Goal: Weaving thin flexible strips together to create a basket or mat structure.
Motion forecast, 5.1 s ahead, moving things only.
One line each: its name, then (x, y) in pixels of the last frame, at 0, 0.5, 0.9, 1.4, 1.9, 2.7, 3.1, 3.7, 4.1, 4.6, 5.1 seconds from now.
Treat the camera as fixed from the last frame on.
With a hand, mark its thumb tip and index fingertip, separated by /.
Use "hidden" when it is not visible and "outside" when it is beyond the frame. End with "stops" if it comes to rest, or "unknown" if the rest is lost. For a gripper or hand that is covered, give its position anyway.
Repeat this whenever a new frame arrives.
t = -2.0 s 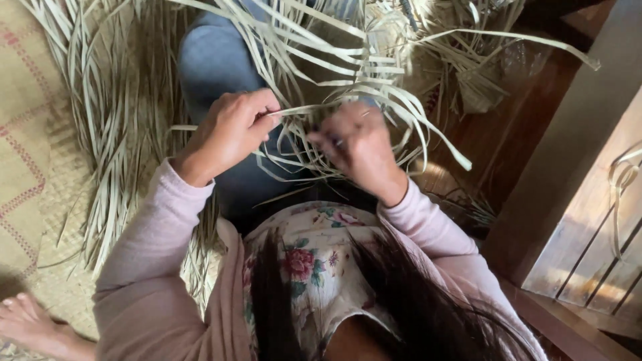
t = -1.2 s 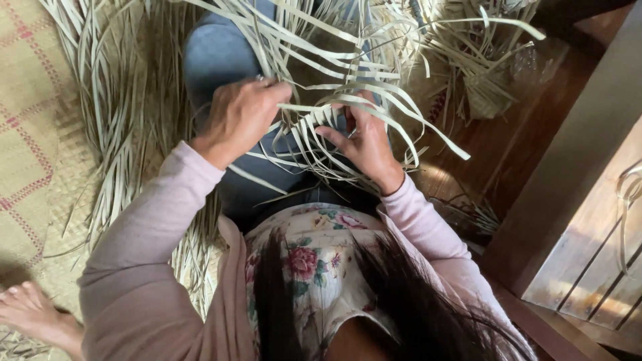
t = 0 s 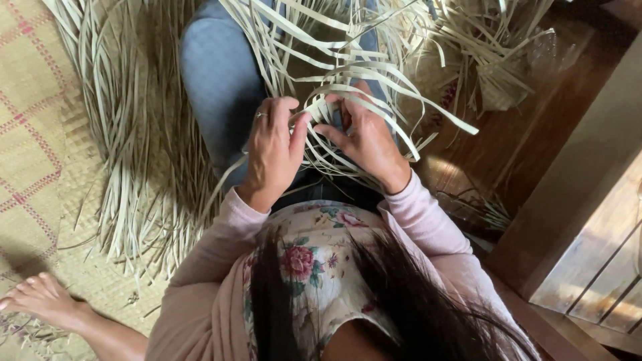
partly woven palm-strip piece: (318, 110) (328, 105) (321, 116) (317, 121) (318, 118) (328, 118) (337, 117) (339, 119) (342, 117) (345, 117) (347, 117)
left hand: (310, 115)/(300, 105) (306, 114)/(295, 109) (308, 119)/(306, 121) (307, 126)/(311, 126) (311, 123)/(309, 124) (319, 119)/(322, 124) (328, 126)/(329, 126) (326, 122)/(332, 122) (333, 131)/(331, 125) (325, 127)/(338, 129) (343, 133)/(340, 127)
right hand: (316, 132)/(331, 111) (433, 109)/(438, 100) (325, 135)/(331, 116) (317, 127)/(315, 120) (316, 144)/(308, 142) (332, 135)/(330, 129) (348, 123)/(335, 118) (342, 136)/(338, 136) (352, 117)/(344, 114) (351, 134)/(349, 126) (352, 123)/(354, 123)

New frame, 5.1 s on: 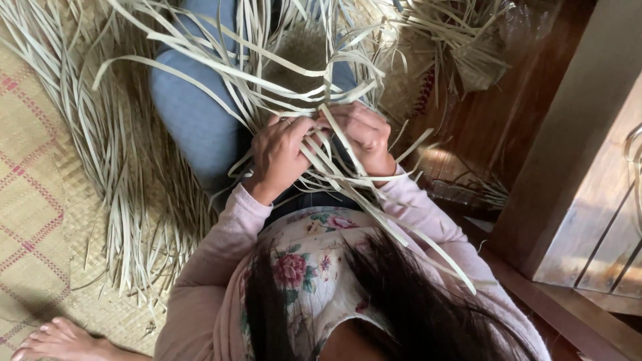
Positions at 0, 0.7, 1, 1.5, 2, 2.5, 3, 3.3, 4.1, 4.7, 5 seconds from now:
partly woven palm-strip piece: (319, 120) (316, 119) (314, 121) (306, 120) (318, 114) (317, 114) (302, 129) (299, 131) (297, 130) (297, 139) (301, 137)
left hand: (320, 136)/(315, 131) (315, 118)/(310, 119) (323, 116)/(307, 106) (311, 111)/(292, 105) (318, 111)/(310, 113) (310, 105)/(318, 94) unknown
right hand: (323, 126)/(325, 126) (310, 179)/(312, 135) (297, 186)/(310, 133) (625, 118)/outside (342, 139)/(338, 126) (321, 120)/(326, 109) (318, 125)/(307, 109) (311, 124)/(306, 121) (316, 144)/(316, 115) (296, 142)/(297, 137) (304, 153)/(298, 148)

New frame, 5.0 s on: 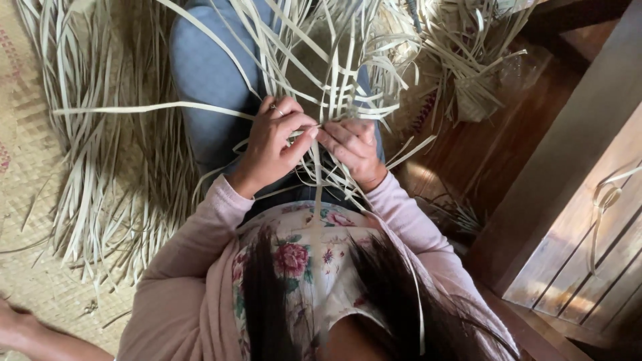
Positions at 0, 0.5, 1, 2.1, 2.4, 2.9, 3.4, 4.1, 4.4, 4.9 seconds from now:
partly woven palm-strip piece: (320, 124) (327, 117) (328, 122) (338, 124) (340, 121) (343, 122) (345, 117) (337, 119) (335, 124) (317, 125)
left hand: (313, 127)/(312, 130) (321, 119)/(315, 126) (322, 122)/(316, 129) (327, 133)/(327, 127) (325, 124)/(334, 124) (326, 124)/(335, 121) (331, 117)/(330, 125) (333, 99)/(309, 131) (335, 107)/(316, 126) (236, 126)/(241, 123)
right hand: (320, 140)/(314, 135) (327, 124)/(343, 106) (331, 143)/(327, 133) (347, 127)/(344, 120) (341, 125)/(349, 106) (354, 127)/(351, 130) (370, 159)/(355, 152) (375, 115)/(372, 113) (332, 166)/(331, 160) (316, 142)/(323, 107)

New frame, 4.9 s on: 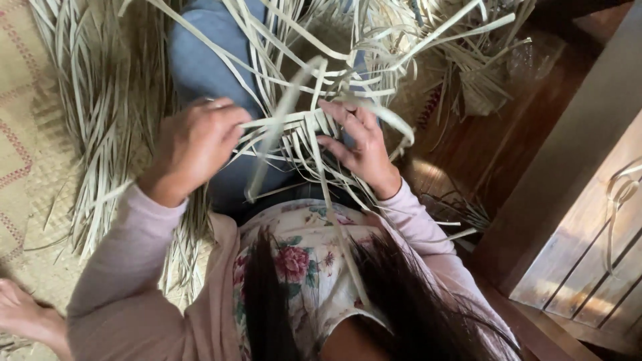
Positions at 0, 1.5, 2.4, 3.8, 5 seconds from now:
partly woven palm-strip piece: (315, 122) (317, 122) (326, 117) (327, 120) (333, 122)
left hand: (236, 127)/(241, 123) (309, 122)/(306, 130) (309, 116)/(306, 112) (318, 113)/(312, 130) (329, 116)/(319, 129)
right hand: (315, 139)/(319, 104) (323, 119)/(314, 104) (368, 170)/(356, 149) (330, 132)/(331, 128) (341, 130)/(340, 128)

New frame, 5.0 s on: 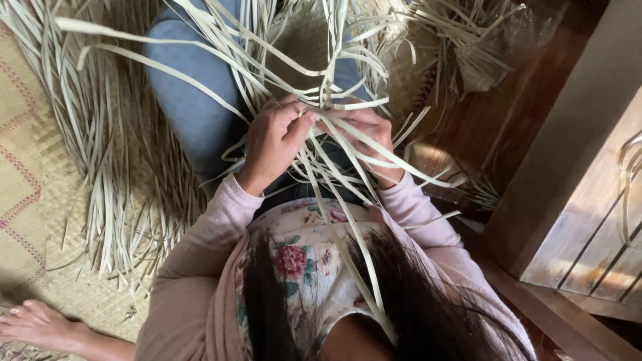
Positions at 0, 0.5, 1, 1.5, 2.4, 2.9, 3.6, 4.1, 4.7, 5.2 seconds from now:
partly woven palm-strip piece: (319, 118) (320, 116) (318, 117) (317, 115) (306, 116) (305, 119) (312, 112) (313, 118) (315, 122) (319, 125)
left hand: (313, 114)/(306, 128) (316, 116)/(312, 123) (311, 110)/(313, 122) (307, 107)/(309, 111) (31, 64)/outside (299, 137)/(305, 128) (289, 118)/(282, 115) (296, 116)/(296, 117) (306, 123)/(310, 123) (313, 120)/(309, 127)
right hand: (329, 127)/(327, 124) (335, 113)/(334, 110) (331, 111)/(333, 100) (335, 127)/(331, 121) (305, 133)/(306, 93) (308, 130)/(301, 101) (403, 138)/(393, 134) (380, 183)/(372, 165) (313, 109)/(305, 108) (329, 158)/(331, 155)

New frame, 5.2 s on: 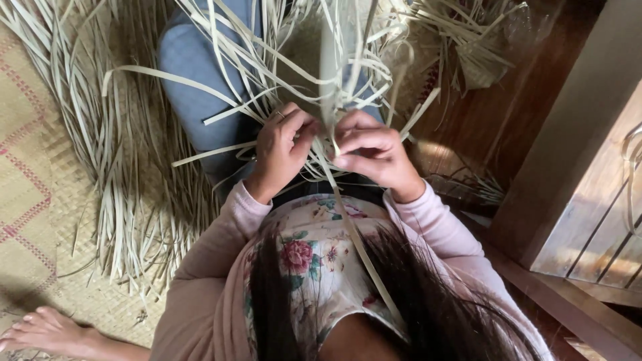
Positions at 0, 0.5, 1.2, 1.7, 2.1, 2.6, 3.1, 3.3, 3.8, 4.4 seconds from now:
left hand: (317, 122)/(313, 129) (315, 120)/(316, 121) (312, 123)/(320, 121) (318, 116)/(314, 124) (325, 122)/(318, 129) (325, 120)/(320, 127) (323, 116)/(319, 125) (320, 120)/(319, 121) (318, 107)/(313, 117) (331, 112)/(326, 116)
right hand: (334, 159)/(335, 155) (335, 126)/(334, 128) (323, 114)/(328, 115) (326, 132)/(339, 130) (331, 123)/(335, 134) (327, 117)/(339, 112) (324, 100)/(337, 104) (336, 95)/(336, 92) (348, 145)/(350, 143) (357, 105)/(352, 110)

